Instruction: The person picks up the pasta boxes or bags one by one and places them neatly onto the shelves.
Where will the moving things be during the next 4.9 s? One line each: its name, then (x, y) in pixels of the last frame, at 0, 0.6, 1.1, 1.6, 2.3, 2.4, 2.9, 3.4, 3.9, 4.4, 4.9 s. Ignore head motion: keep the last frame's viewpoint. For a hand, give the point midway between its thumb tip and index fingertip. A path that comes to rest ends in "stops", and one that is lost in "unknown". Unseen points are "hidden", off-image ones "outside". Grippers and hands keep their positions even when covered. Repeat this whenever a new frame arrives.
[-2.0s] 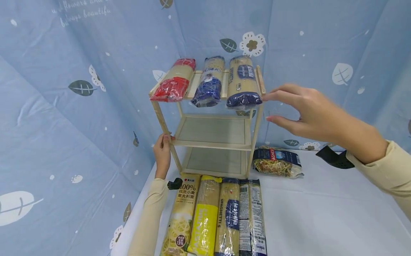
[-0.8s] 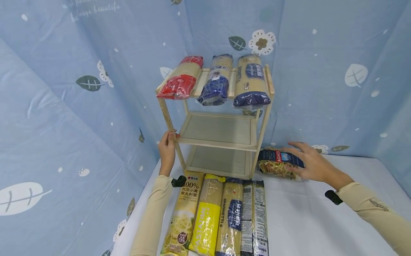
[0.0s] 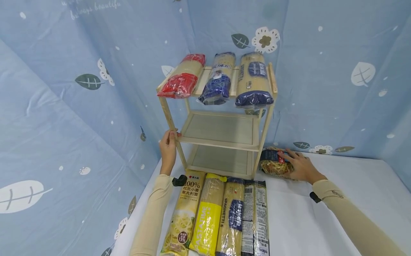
Agnesi tricolor pasta bag: (281, 164) (282, 173) (287, 185) (295, 203) (302, 217) (302, 216) (279, 203) (244, 179) (228, 138) (233, 124) (233, 124)
right hand: (281, 165) (282, 174) (285, 185) (293, 203) (305, 216) (306, 214) (280, 201) (247, 176) (227, 131) (233, 110) (234, 111)

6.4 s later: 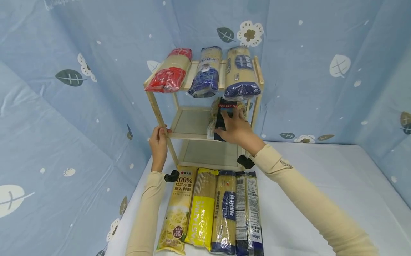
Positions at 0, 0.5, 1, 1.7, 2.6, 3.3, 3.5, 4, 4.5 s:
dark blue spaghetti pack with white printed label: (249, 212) (249, 212) (249, 212) (249, 212) (249, 212) (256, 213) stops
right hand: (216, 120) (224, 136) (235, 164) (242, 197) (236, 220) (247, 225) (247, 227) (253, 223) (253, 219)

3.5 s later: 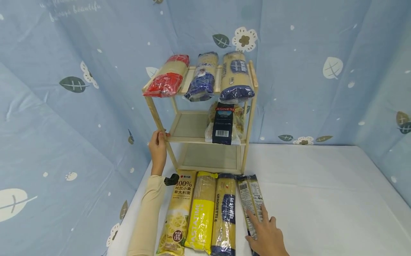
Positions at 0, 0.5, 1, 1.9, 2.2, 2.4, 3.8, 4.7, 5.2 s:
dark blue spaghetti pack with white printed label: (254, 214) (255, 215) (252, 213) (226, 202) (217, 194) (211, 188) (191, 130) (191, 126) (190, 125)
right hand: (246, 228) (252, 224) (251, 220) (226, 210) (217, 203) (211, 196) (188, 135) (182, 128) (178, 141)

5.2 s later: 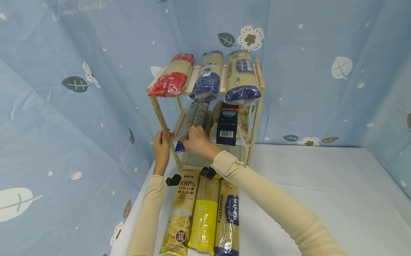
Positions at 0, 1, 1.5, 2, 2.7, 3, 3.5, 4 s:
pale gold 100% spaghetti pack: (181, 211) (181, 211) (181, 211) (184, 210) (183, 209) (181, 208) (183, 200) (186, 186)
left hand: (165, 131) (170, 166) (184, 202) (186, 220) (183, 215) (180, 214) (180, 207) (182, 193)
right hand: (182, 142) (251, 129) (257, 119) stops

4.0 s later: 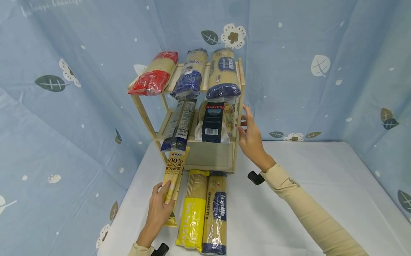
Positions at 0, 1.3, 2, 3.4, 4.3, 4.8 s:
pale gold 100% spaghetti pack: (172, 185) (176, 159) (178, 158) (178, 160) stops
left hand: (168, 192) (177, 160) (178, 160) (175, 172) (189, 197) (200, 212)

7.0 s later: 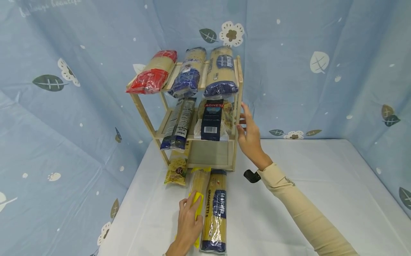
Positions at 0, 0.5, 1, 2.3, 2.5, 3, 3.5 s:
bright yellow spaghetti pack: (196, 204) (195, 193) (194, 175) (198, 155) stops
left hand: (198, 208) (197, 197) (196, 178) (201, 150) (203, 152) (205, 159) (206, 161)

